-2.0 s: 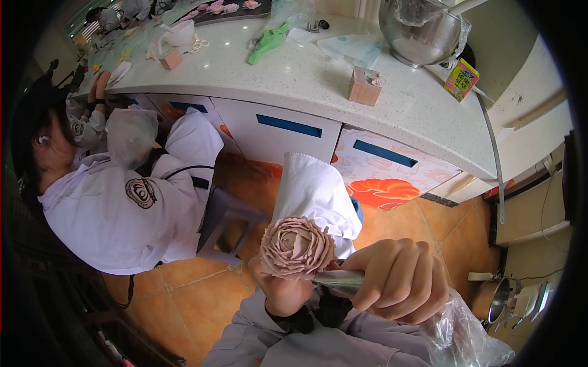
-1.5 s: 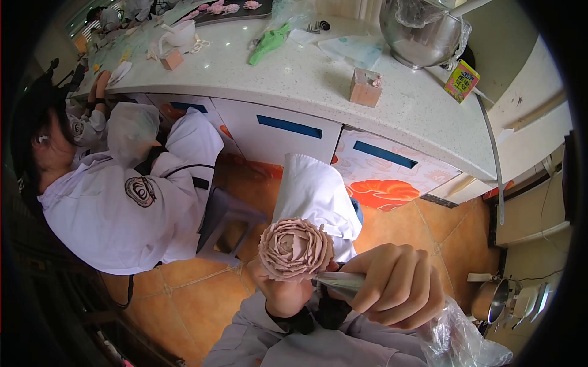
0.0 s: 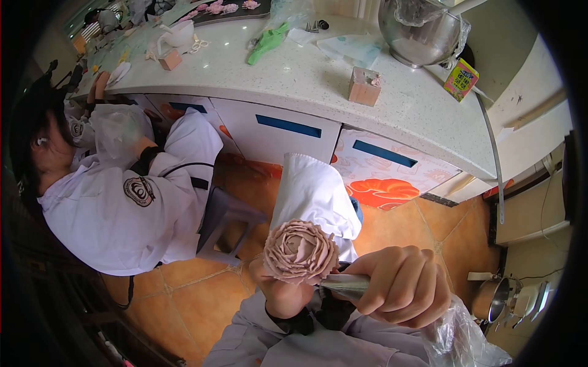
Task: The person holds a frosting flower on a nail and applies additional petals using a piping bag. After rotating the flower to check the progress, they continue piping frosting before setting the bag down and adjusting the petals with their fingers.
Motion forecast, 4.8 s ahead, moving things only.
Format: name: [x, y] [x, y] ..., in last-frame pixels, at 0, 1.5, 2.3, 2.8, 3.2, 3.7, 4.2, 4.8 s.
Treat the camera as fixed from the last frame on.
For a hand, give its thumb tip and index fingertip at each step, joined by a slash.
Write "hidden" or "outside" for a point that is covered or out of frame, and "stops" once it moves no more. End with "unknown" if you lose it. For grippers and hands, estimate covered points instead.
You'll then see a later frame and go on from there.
pink frosting flower on a flower nail: [300, 252] [266, 193] [277, 184] [281, 186] [281, 183] [284, 185] [400, 123] [411, 98]
clear piping bag with pink frosting and metal tip: [432, 314] [474, 138] [454, 103] [435, 54] [423, 42] [442, 48] [497, 94] [513, 118]
left hand: [302, 265]/[303, 232] [276, 206]/[280, 194] [287, 193]/[291, 186] [290, 197]/[294, 188] [289, 195]/[293, 187] [293, 198]/[297, 188] [404, 138]/[410, 133] [418, 111]/[420, 108]
right hand: [420, 326]/[404, 311] [441, 104]/[448, 107] [417, 86]/[423, 85] [414, 79]/[411, 83] [406, 70]/[400, 67] [411, 61]/[413, 57] [443, 99]/[450, 95] [466, 110]/[473, 109]

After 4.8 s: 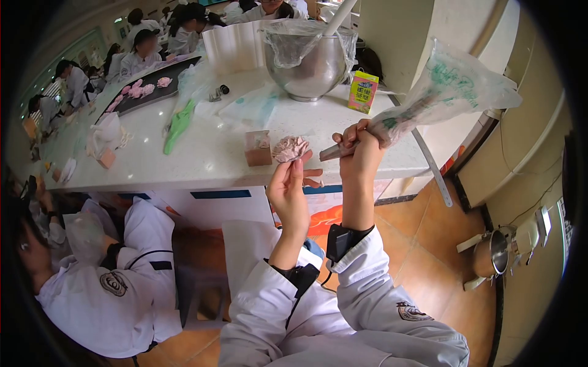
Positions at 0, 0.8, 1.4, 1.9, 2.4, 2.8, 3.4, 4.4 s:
pink frosting flower on a flower nail: [290, 150] [249, 227] [225, 240] [230, 237] [231, 240] [231, 242] [214, 250] [238, 264]
clear piping bag with pink frosting and metal tip: [412, 112] [365, 298] [358, 292] [354, 283] [357, 290] [360, 292] [387, 292] [383, 292]
left hand: [299, 160]/[305, 153] [256, 237]/[259, 226] [237, 247]/[231, 244] [236, 249]/[236, 240] [229, 250]/[236, 238] [237, 251]/[237, 244] [222, 265]/[231, 256] [244, 280]/[252, 266]
right hand: [356, 131]/[362, 127] [299, 261]/[307, 253] [286, 285]/[293, 260] [283, 284]/[288, 253] [284, 286]/[292, 256] [287, 290]/[294, 259] [346, 292]/[348, 292] [366, 279]/[353, 296]

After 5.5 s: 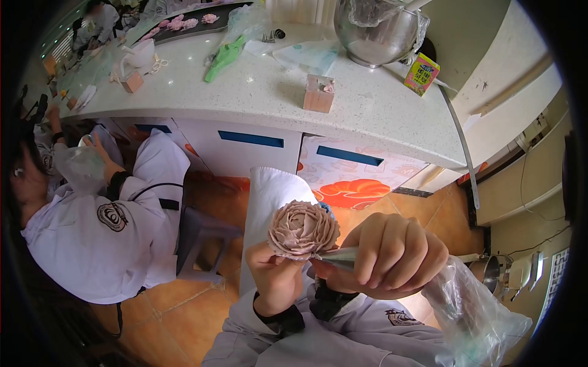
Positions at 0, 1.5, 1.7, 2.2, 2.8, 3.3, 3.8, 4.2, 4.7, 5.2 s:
pink frosting flower on a flower nail: [303, 230] [303, 235] [303, 236] [304, 242] [305, 248] [304, 242] [304, 237] [303, 232] [300, 226] [304, 226]
clear piping bag with pink frosting and metal tip: [446, 283] [443, 293] [443, 296] [446, 305] hidden hidden [470, 297] [476, 298] [475, 293] [469, 291]
left hand: [301, 255]/[294, 224] [301, 259]/[289, 224] [301, 259]/[290, 223] [304, 260]/[297, 226] [308, 267]/[307, 233] [310, 265]/[305, 223] [313, 261]/[310, 220] [311, 257]/[316, 224] [301, 247]/[317, 224] [299, 241]/[317, 220]
right hand: [426, 272]/[407, 280] [400, 293]/[406, 292] [399, 297]/[405, 294] [409, 307]/[409, 304] unknown

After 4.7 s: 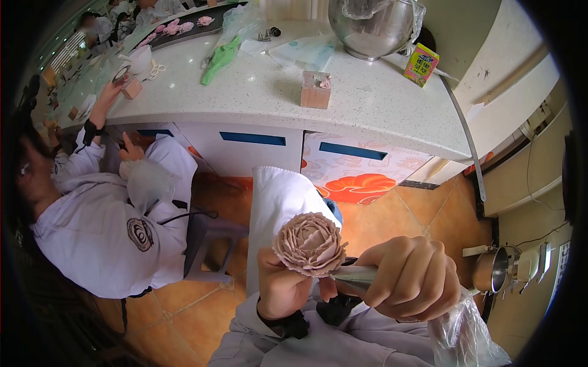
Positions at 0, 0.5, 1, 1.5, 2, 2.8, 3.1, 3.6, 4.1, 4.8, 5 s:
pink frosting flower on a flower nail: [310, 245] [313, 243] [321, 251] [318, 241] [249, 217] [241, 208] [239, 213] [239, 216] [245, 211] [255, 208] [261, 198]
clear piping bag with pink frosting and metal tip: [448, 308] [445, 305] [442, 305] [448, 298] [415, 261] [397, 287] [394, 286] [392, 284] [389, 276] [396, 250] [391, 265]
left hand: [311, 263]/[324, 242] [309, 256]/[324, 237] [316, 261]/[331, 243] [313, 257]/[329, 241] [265, 224]/[256, 206] [253, 219]/[252, 209] [257, 229]/[254, 217] [272, 244]/[248, 213] [261, 234]/[249, 209] [254, 210]/[263, 196] [265, 207]/[272, 193]
right hand: [420, 315]/[414, 306] [418, 310]/[412, 304] [418, 310]/[413, 303] [433, 293]/[419, 291] [336, 250]/[348, 211] [309, 279]/[319, 237] [306, 278]/[316, 238] [306, 281]/[315, 241] [304, 275]/[312, 235] [356, 223]/[360, 215] [341, 248]/[340, 261]

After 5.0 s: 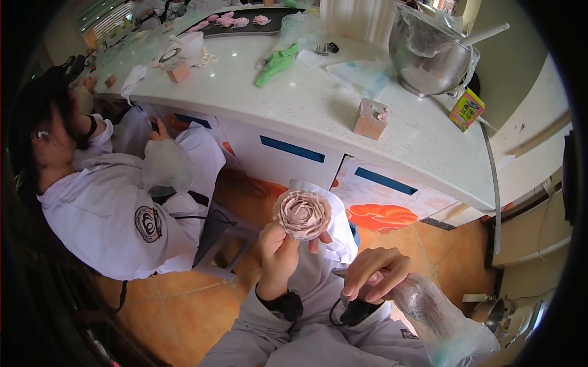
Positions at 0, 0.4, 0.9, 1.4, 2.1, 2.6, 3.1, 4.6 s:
pink frosting flower on a flower nail: [302, 215] [304, 206] [308, 226] [320, 248] [289, 215] [291, 230] [292, 230] [305, 223]
clear piping bag with pink frosting and metal tip: [421, 303] [429, 293] [428, 288] [433, 280] [422, 282] [417, 251] [419, 249] [433, 292]
left hand: [305, 225]/[314, 212] [306, 220]/[318, 213] [303, 231]/[305, 223] [320, 242]/[315, 232] [290, 227]/[293, 220] [296, 232]/[286, 223] [295, 232]/[286, 222] [307, 233]/[312, 221]
right hand: [377, 280]/[372, 292] [389, 275]/[389, 283] [388, 284]/[385, 304] [400, 277]/[397, 295] [376, 269]/[362, 285] [357, 276]/[354, 285] [357, 274]/[355, 273] [407, 297]/[401, 301]

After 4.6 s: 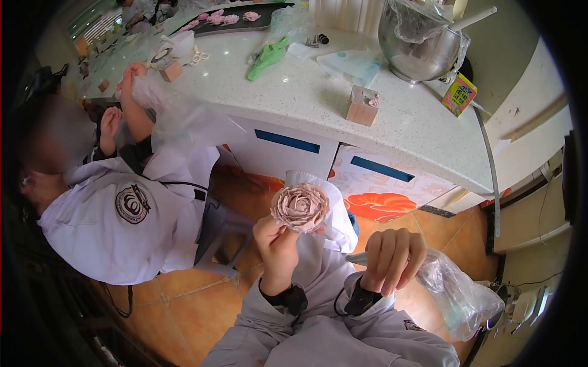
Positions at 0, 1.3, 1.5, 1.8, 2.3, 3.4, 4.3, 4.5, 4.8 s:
pink frosting flower on a flower nail: [300, 208] [324, 224] [320, 220] [318, 225] [321, 234] [318, 216] [313, 225] [311, 229] [313, 232]
clear piping bag with pink frosting and metal tip: [435, 273] [449, 282] [448, 280] [444, 280] [443, 293] [438, 279] [442, 274] stops
left hand: [303, 218]/[307, 206] [322, 240]/[321, 229] [324, 234]/[330, 221] [318, 239]/[317, 230] [316, 237]/[316, 224] [320, 230]/[324, 220] [315, 244]/[315, 234] [308, 244]/[311, 232] [306, 246]/[312, 231]
right hand: [409, 280]/[403, 284] [451, 273]/[414, 279] [451, 267]/[413, 276] [434, 276]/[407, 283] [412, 298]/[408, 292] [438, 265]/[402, 276] [441, 265]/[403, 274] [437, 273]/[404, 277] [438, 275]/[408, 279]

